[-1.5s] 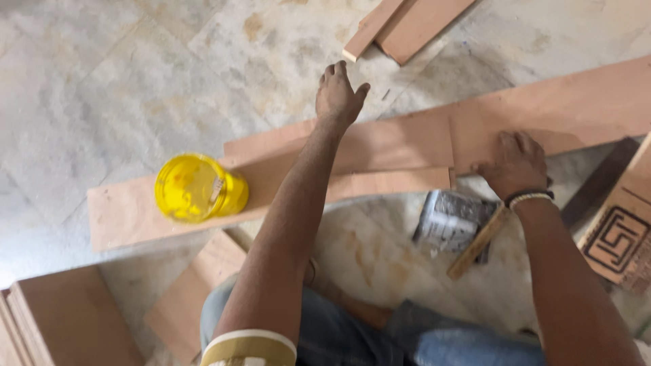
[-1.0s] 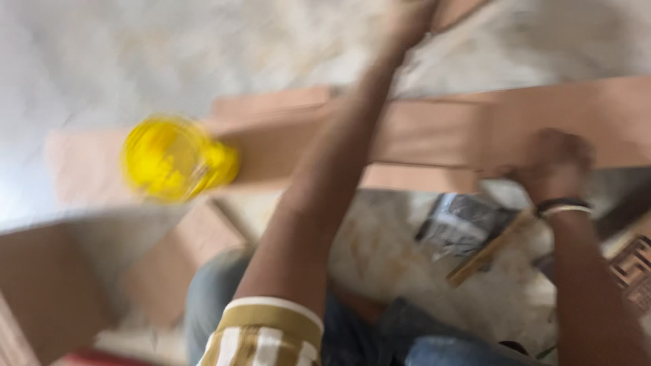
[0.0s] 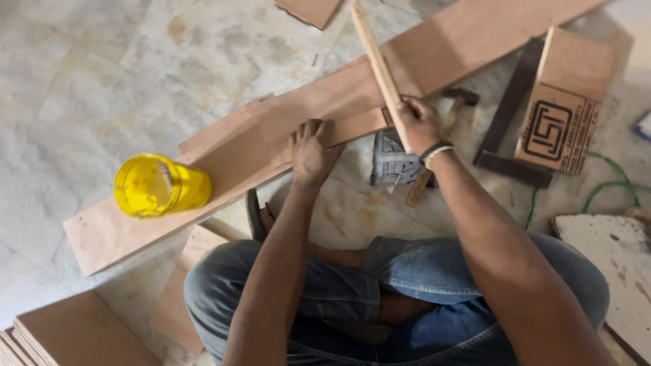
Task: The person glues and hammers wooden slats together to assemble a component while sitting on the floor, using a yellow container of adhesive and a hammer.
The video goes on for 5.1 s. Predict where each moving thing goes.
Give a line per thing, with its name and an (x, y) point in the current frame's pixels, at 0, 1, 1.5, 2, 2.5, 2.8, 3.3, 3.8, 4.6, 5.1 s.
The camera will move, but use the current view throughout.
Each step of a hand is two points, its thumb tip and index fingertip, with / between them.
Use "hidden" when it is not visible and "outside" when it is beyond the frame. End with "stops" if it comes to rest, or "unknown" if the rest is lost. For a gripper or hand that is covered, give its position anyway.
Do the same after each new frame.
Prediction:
printed plywood strip: (380, 71) (362, 88) (378, 95) (380, 92) (372, 69) (374, 69) (388, 70) (527, 96) (497, 85) (497, 85)
wooden-handled hammer: (439, 142) (439, 142) (439, 142) (439, 142) (439, 142) (439, 142) (439, 142) (439, 142) (437, 140) (450, 134)
plain narrow plywood slat: (331, 135) (327, 139) (330, 136) (337, 138) (334, 141) (334, 140) (338, 140) (344, 138) (329, 135) (329, 135)
left hand: (343, 148)/(331, 121) (338, 150)/(327, 125) (343, 149)/(331, 123) (349, 154)/(337, 129) (347, 156)/(333, 131) (346, 155)/(333, 131) (351, 154)/(339, 130) (357, 151)/(341, 118) (393, 183)/(393, 183) (388, 183)/(385, 180)
right hand: (399, 104)/(396, 100) (385, 116)/(389, 108) (385, 114)/(390, 107) (382, 118)/(392, 101) (376, 122)/(384, 116) (376, 119)/(383, 115) (395, 108)/(398, 113) (506, 98)/(531, 86) (423, 151)/(442, 146) (439, 124)/(449, 131)

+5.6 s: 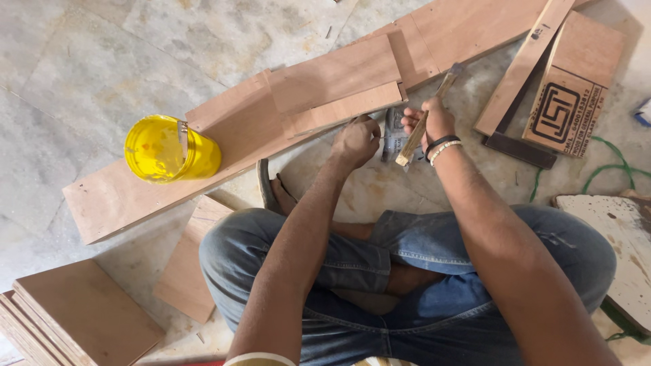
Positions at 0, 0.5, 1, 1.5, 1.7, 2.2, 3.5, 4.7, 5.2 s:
wooden-handled hammer: (428, 114) (433, 111) (431, 113) (458, 108) (453, 124) (426, 149) (434, 113) (470, 96) (490, 84)
left hand: (376, 142)/(377, 138) (382, 137)/(381, 131) (384, 125)/(381, 120) (382, 110)/(381, 113) (384, 98)/(382, 98) (366, 84)/(365, 78) (375, 97)/(371, 84) (377, 113)/(368, 88) (376, 114)/(368, 87)
right hand: (427, 103)/(421, 107) (431, 99)/(425, 102) (431, 102)/(425, 106) (448, 92)/(451, 98) (445, 124)/(435, 120) (418, 159)/(411, 144) (430, 142)/(422, 122) (444, 131)/(440, 116) (459, 122)/(455, 107)

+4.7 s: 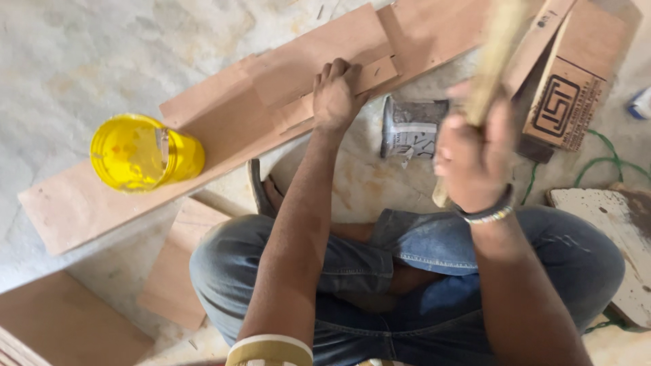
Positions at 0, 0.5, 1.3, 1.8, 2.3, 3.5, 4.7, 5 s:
wooden-handled hammer: (482, 86) (509, 75) (429, 109) (410, 116) (429, 111) (518, 76) (468, 73) (470, 94)
left hand: (369, 97)/(360, 69) (368, 97)/(360, 68) (377, 73)/(368, 64) (375, 77)/(372, 73) (370, 78)/(364, 68) (368, 96)/(363, 66) (372, 87)/(365, 59) (374, 90)/(366, 59)
right hand: (449, 122)/(446, 106) (469, 115)/(465, 98) (416, 135)/(410, 124) (402, 133)/(407, 124) (421, 128)/(412, 116) (461, 123)/(462, 113) (458, 114)/(454, 101) (453, 119)/(449, 104)

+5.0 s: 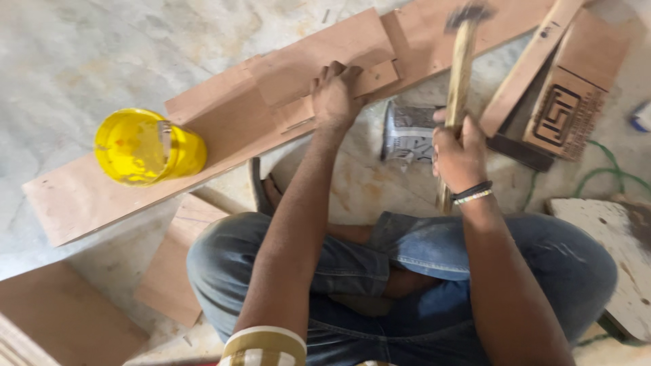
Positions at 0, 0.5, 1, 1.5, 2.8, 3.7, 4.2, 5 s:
printed plywood strip: (531, 65) (531, 65) (531, 65) (531, 65) (523, 58) (380, 31) (387, 28) (370, 15)
wooden-handled hammer: (456, 107) (410, 131) (413, 130) (405, 135) (455, 114) stops
left hand: (367, 100)/(360, 70) (368, 98)/(364, 71) (368, 102)/(362, 73) (367, 100)/(359, 70) (367, 100)/(347, 75) stops
right hand: (440, 130)/(437, 116) (399, 146)/(394, 136) (402, 146)/(400, 141) (398, 144)/(392, 138) (474, 107)/(510, 96) (397, 78)/(397, 74) (402, 74)/(397, 72) (387, 76)/(383, 76)

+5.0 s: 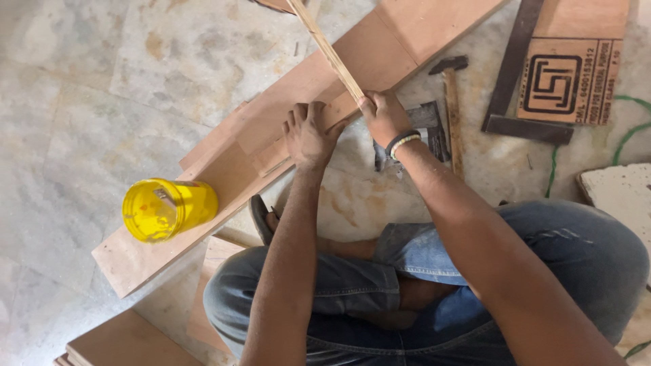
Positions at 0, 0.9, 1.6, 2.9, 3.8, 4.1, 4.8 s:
printed plywood strip: (330, 51) (217, 119) (224, 119) (219, 114) (211, 120) stops
wooden-handled hammer: (453, 116) (453, 116) (453, 116) (453, 116) (437, 113) (357, 138) (450, 126)
left hand: (348, 124)/(323, 106) (239, 146)/(237, 146) (245, 139)/(244, 151) (243, 141)/(239, 146) (319, 141)/(299, 115) (316, 139)/(299, 118) (314, 138)/(300, 117)
right hand: (361, 101)/(361, 100) (329, 146)/(331, 140) (358, 104)/(368, 89) (370, 107)/(390, 83) (428, 117)/(422, 120) (357, 151)/(356, 145) (389, 144)/(398, 113)

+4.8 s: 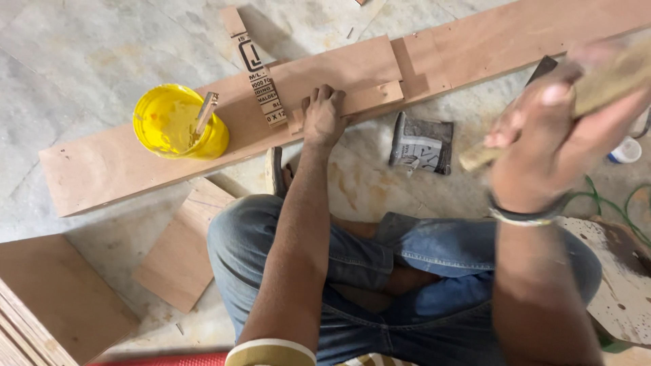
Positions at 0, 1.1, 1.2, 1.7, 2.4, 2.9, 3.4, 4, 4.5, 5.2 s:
wooden-handled hammer: (580, 100) (549, 98) (535, 109) (537, 112) (535, 115) (521, 118) (507, 123) (411, 140) (391, 139) (401, 137)
plain narrow plywood slat: (346, 106) (346, 106) (346, 106) (371, 91) (380, 80) stops
left hand: (348, 118)/(342, 94) (355, 110)/(345, 86) (357, 110)/(348, 84) (328, 124)/(315, 100) (399, 156)/(400, 151) (401, 160)/(400, 159) (369, 95)/(366, 94) (345, 96)/(343, 88) (348, 95)/(346, 89) (347, 95)/(341, 83)
right hand: (502, 112)/(519, 87) (533, 97)/(530, 106) (514, 106)/(516, 111) (517, 107)/(519, 119) (515, 110)/(513, 119) (502, 116)/(503, 126) (490, 129)/(492, 133) (407, 166)/(405, 152) (387, 158)/(388, 142) (400, 157)/(402, 152)

